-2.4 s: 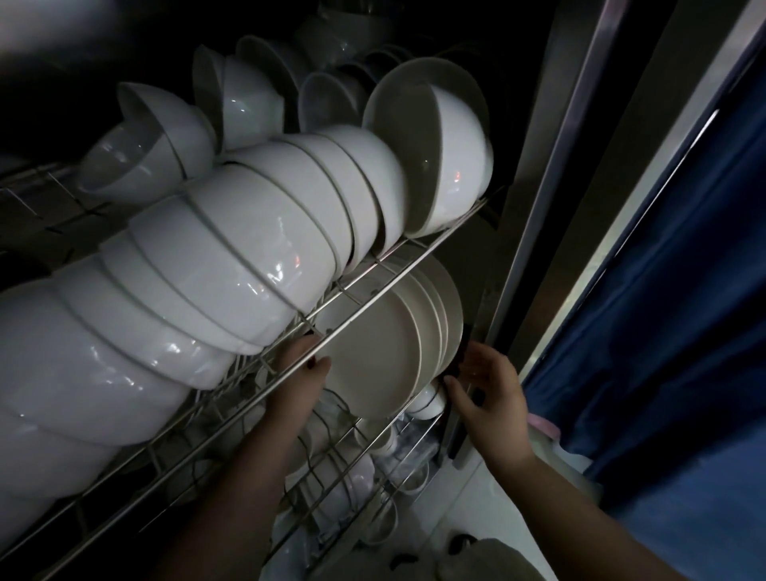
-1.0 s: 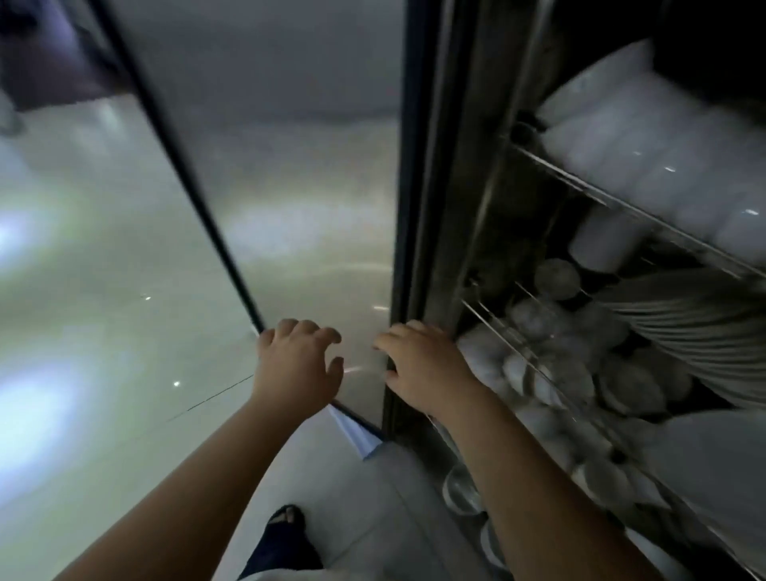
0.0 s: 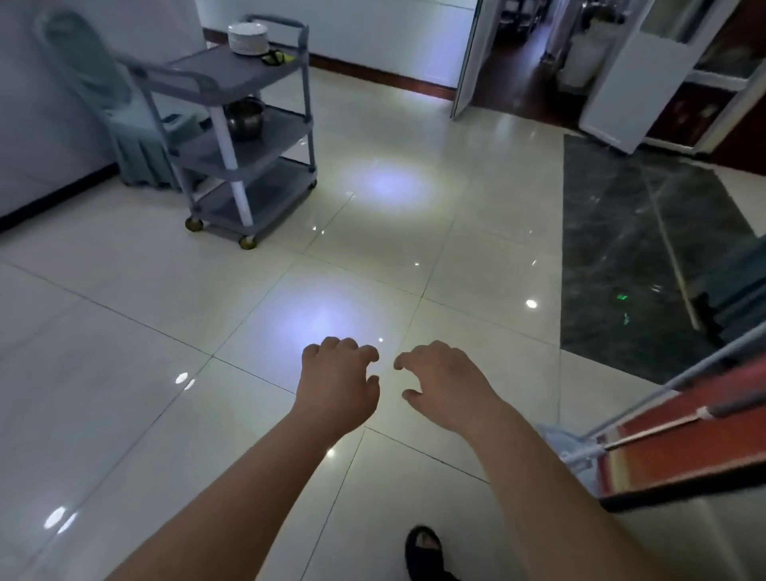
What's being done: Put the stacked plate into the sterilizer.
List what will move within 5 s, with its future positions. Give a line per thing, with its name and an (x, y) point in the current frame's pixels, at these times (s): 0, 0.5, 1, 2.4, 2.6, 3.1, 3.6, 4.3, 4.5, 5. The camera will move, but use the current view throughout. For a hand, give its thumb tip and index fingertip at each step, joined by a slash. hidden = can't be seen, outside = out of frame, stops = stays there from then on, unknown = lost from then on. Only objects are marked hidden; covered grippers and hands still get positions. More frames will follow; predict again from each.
left hand: (375, 369)/(377, 347) (354, 219)/(351, 212) (329, 145)/(329, 143) (286, 42)/(285, 42) (272, 32)/(272, 32) (250, 21)/(246, 22) (245, 35)/(241, 38) (239, 27)/(241, 32) (239, 26)/(241, 29) (231, 19)/(233, 20)
right hand: (402, 383)/(393, 357) (375, 221)/(366, 210) (344, 144)/(337, 139) (297, 45)/(293, 43) (285, 33)/(282, 33) (268, 20)/(264, 17) (265, 32)/(266, 35) (266, 31)/(265, 29) (265, 24)/(265, 24) (251, 16)/(249, 16)

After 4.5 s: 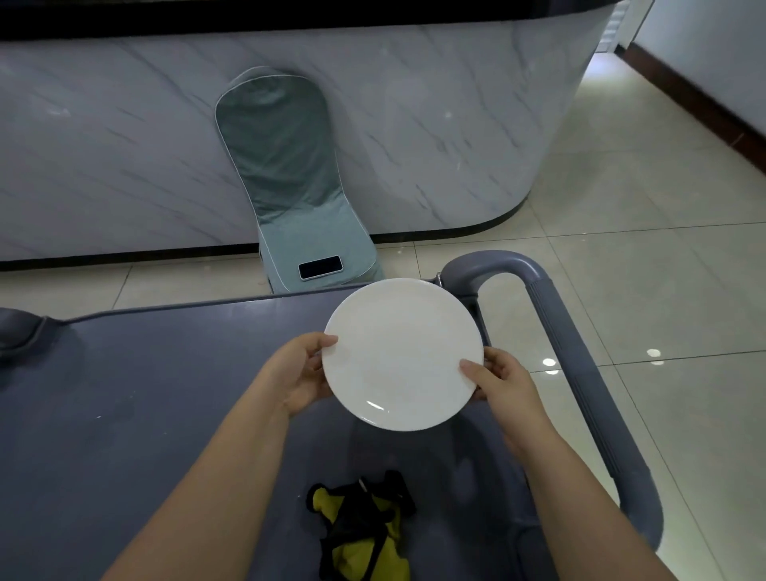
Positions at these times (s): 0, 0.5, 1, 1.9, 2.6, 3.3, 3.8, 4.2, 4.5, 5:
small stack of white plates: (402, 355) (299, 381) outside hidden hidden hidden hidden hidden hidden hidden
left hand: (336, 342)/(345, 345) (197, 400)/(223, 395) outside unknown
right hand: (462, 361)/(469, 350) (367, 364)/(373, 350) outside/(2, 520) unknown

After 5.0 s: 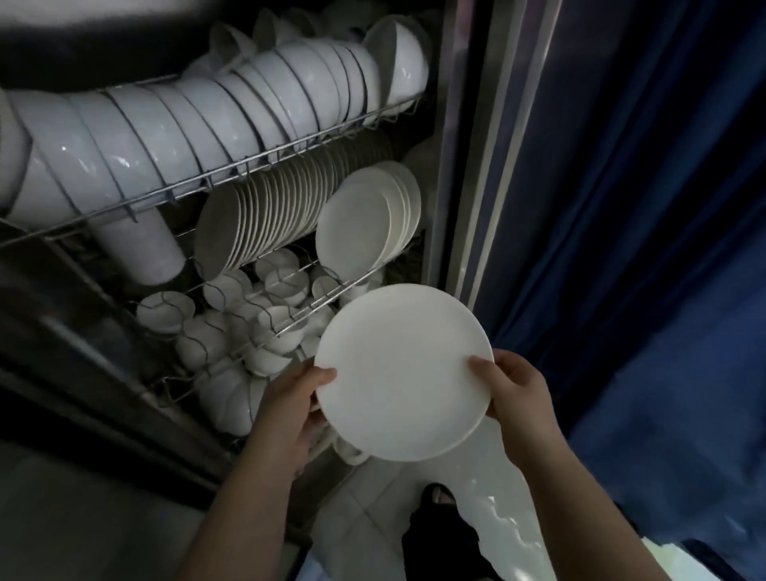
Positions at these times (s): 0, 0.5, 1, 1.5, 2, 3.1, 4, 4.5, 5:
small stack of white plates: (403, 371) (378, 250) (343, 224) (335, 239) (331, 248) (328, 241) (328, 241) hidden hidden
left hand: (331, 371)/(337, 356) (325, 253)/(327, 254) (300, 235)/(306, 238) (301, 247)/(309, 244) (297, 250)/(303, 248) (300, 248)/(296, 237) (302, 436)/(279, 432) outside unknown
right hand: (471, 360)/(468, 355) (423, 229)/(425, 226) (372, 209)/(379, 183) (354, 236)/(379, 215) (349, 248)/(381, 218) (359, 247)/(367, 214) (326, 388)/(295, 383) outside unknown

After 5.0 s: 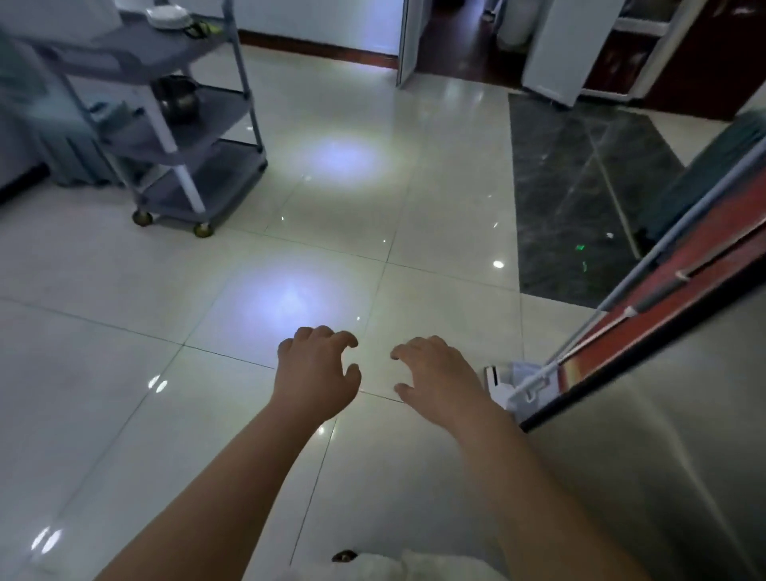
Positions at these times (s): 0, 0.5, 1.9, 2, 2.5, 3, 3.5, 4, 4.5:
left hand: (355, 360)/(354, 335) (328, 213)/(324, 203) (252, 33)/(250, 30) (248, 24)/(245, 21) (223, 8)/(220, 6) outside (166, 1)/(161, 2) (158, 20)/(162, 27) (155, 14)/(162, 21)
right hand: (393, 378)/(389, 349) (353, 223)/(347, 209) (266, 34)/(262, 30) (264, 26)/(259, 21) (238, 8)/(233, 4) outside outside (186, 12)/(188, 16) (184, 9)/(185, 12)

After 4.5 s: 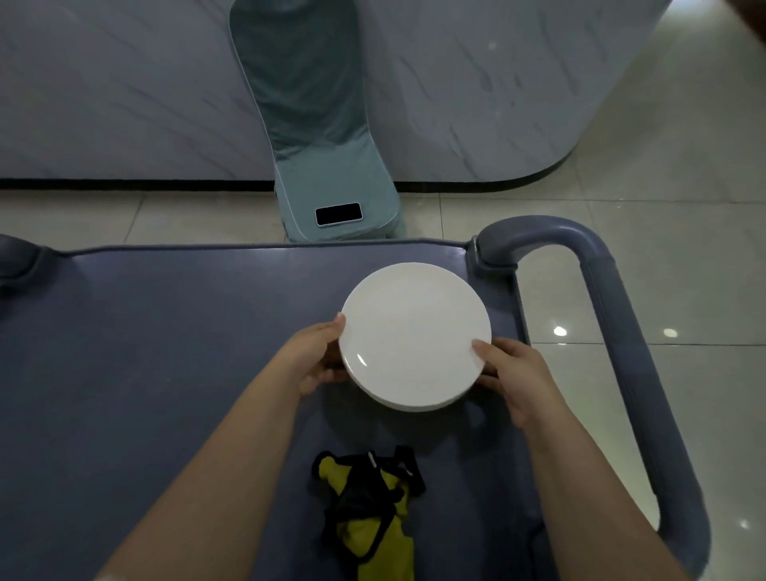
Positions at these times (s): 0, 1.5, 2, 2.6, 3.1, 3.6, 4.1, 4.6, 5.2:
right hand: (474, 342)/(470, 343) outside unknown

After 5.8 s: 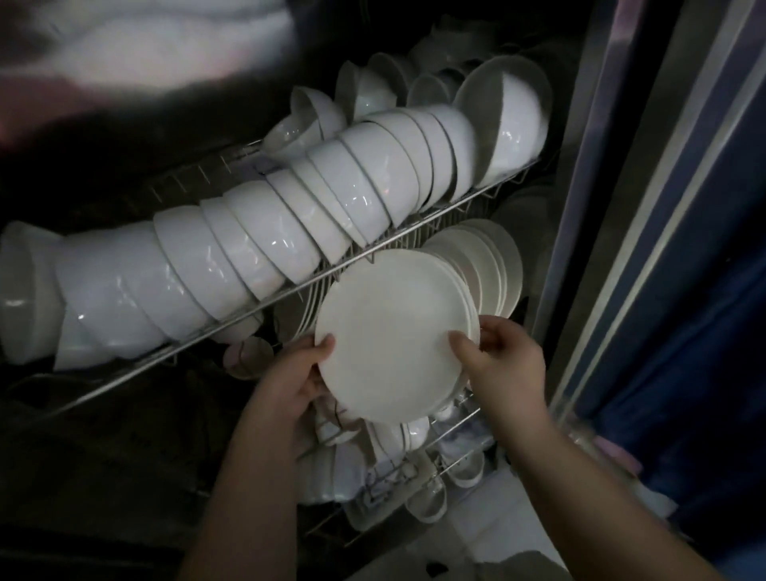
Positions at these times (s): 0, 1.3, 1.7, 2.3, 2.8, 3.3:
small stack of white plates: (395, 337) (371, 332) (370, 340) (365, 344) stops
left hand: (334, 338)/(342, 335) (334, 331)/(343, 331) (332, 337)/(339, 333) (321, 350)/(324, 342) (313, 360)/(311, 348) (312, 360)/(309, 347)
right hand: (454, 332)/(465, 323) (396, 344)/(424, 323) (388, 360)/(419, 326) (392, 378)/(420, 328) (390, 376)/(421, 330) (393, 373)/(430, 318)

